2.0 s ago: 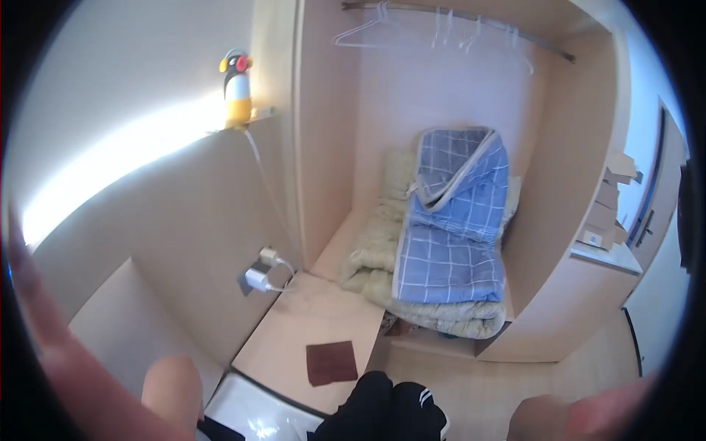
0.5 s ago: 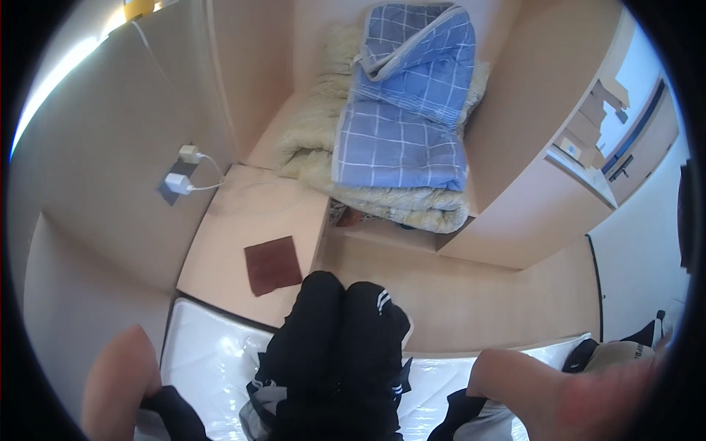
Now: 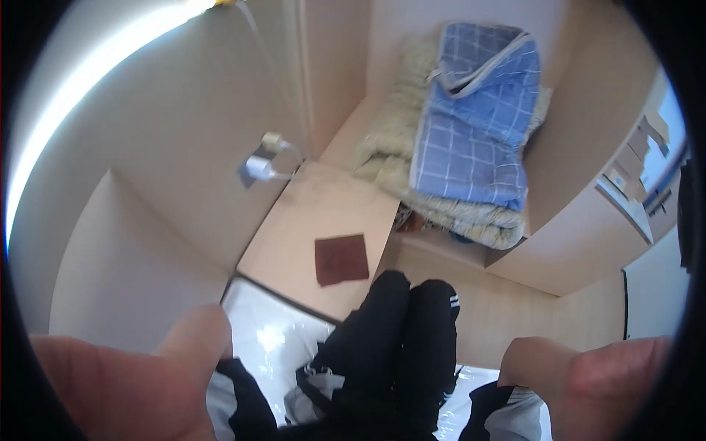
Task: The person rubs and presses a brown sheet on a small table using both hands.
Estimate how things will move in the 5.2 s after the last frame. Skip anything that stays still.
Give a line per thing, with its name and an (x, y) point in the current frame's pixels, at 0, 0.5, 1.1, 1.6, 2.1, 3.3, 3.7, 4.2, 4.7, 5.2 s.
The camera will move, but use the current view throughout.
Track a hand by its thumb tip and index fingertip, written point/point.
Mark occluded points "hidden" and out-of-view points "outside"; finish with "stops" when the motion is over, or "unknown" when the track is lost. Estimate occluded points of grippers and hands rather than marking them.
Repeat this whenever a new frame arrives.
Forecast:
brown square sheet: (341, 259) (341, 259) (324, 270) (301, 265) (277, 292) (281, 295) (280, 268) (274, 268) (265, 280) (262, 246)

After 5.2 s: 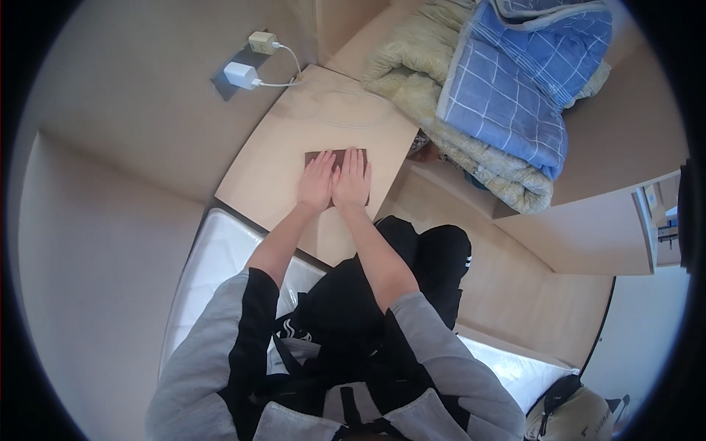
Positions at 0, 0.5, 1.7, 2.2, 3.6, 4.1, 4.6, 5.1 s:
brown square sheet: (336, 178) (332, 212) (326, 200) (312, 206) (307, 213) (302, 215) (288, 161) (282, 201)
left hand: (335, 172)/(331, 154) (332, 206)/(326, 187) (326, 193)/(319, 175) (308, 202)/(304, 182) (301, 212)/(289, 194) (298, 214)/(287, 195) (282, 157)/(275, 141) (277, 201)/(267, 182)
right hand: (337, 168)/(351, 148) (332, 200)/(347, 180) (326, 190)/(339, 169) (309, 196)/(321, 173) (304, 210)/(307, 185) (301, 210)/(307, 185) (287, 154)/(295, 135) unknown

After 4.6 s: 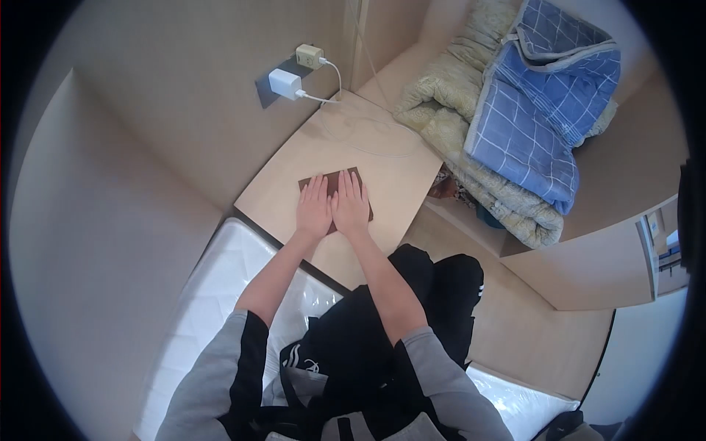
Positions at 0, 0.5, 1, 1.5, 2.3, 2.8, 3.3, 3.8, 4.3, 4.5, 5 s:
brown square sheet: (335, 201) (328, 242) (294, 201) (290, 184) (279, 164) (295, 170) (325, 214) (373, 149) (363, 169) (341, 199) (320, 182)
left hand: (331, 196)/(323, 178) (323, 241)/(313, 219) (285, 198)/(279, 177) (283, 181)/(273, 163) (272, 162)/(266, 143) (289, 168)/(286, 150) unknown

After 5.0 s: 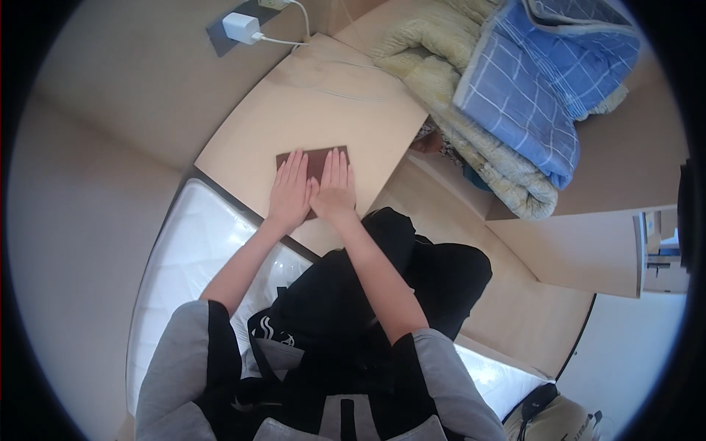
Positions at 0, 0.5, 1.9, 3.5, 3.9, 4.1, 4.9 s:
brown square sheet: (314, 183) (311, 117) (271, 129) (255, 152) (262, 151) (285, 183) (324, 137)
left hand: (311, 180)/(302, 154) (309, 112)/(301, 92) (266, 125)/(258, 105) (251, 149)/(238, 127) (258, 148)/(243, 127) (284, 182)/(272, 157) unknown
right hand: (312, 179)/(332, 153) (312, 111)/(328, 91) (270, 126)/(283, 102) (254, 149)/(264, 123) (262, 146)/(273, 121) (288, 183)/(301, 155) (328, 134)/(344, 112)

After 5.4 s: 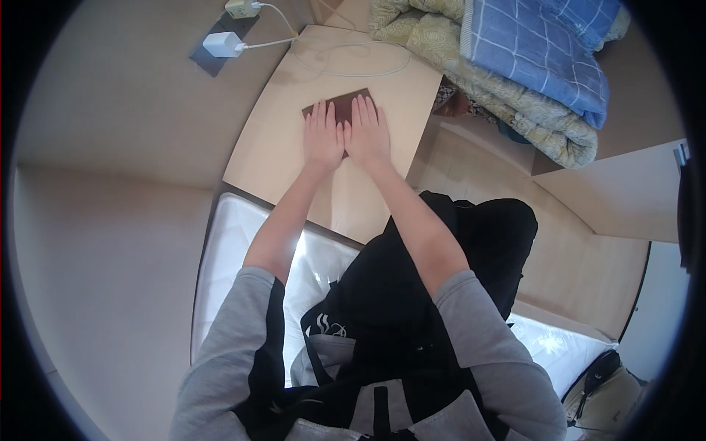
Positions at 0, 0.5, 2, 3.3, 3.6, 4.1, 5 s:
brown square sheet: (343, 126) (356, 192) (350, 186) (359, 197) (363, 188) (366, 128) (355, 201)
right hand: (346, 123)/(358, 99) (357, 193)/(371, 164) (352, 187)/(363, 157) (362, 198)/(377, 170) (365, 190)/(382, 161) (368, 123)/(382, 98) (355, 199)/(365, 167)

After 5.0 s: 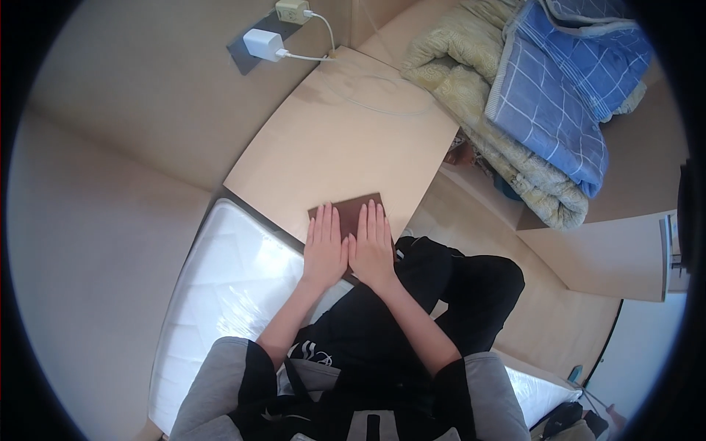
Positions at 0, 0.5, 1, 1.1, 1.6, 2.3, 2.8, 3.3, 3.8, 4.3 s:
brown square sheet: (351, 238) (340, 160) (342, 223) (342, 228) (353, 174) (355, 217) (362, 182) (378, 166) (384, 226) (399, 172)
left hand: (346, 238)/(332, 210) (335, 158)/(320, 134) (339, 231)/(326, 201) (338, 237)/(328, 206) (351, 174)/(348, 144) (353, 223)/(348, 193) (360, 187)/(359, 155) (379, 171)/(374, 141) (381, 231)/(383, 200) (397, 173)/(398, 145)
right hand: (351, 236)/(367, 206) (342, 155)/(355, 132) (349, 229)/(362, 199) (350, 231)/(360, 202) (364, 164)/(370, 141) (362, 211)/(368, 183) (368, 175)/(373, 149) (386, 162)/(395, 139) (389, 221)/(402, 196) (405, 164)/(420, 142)

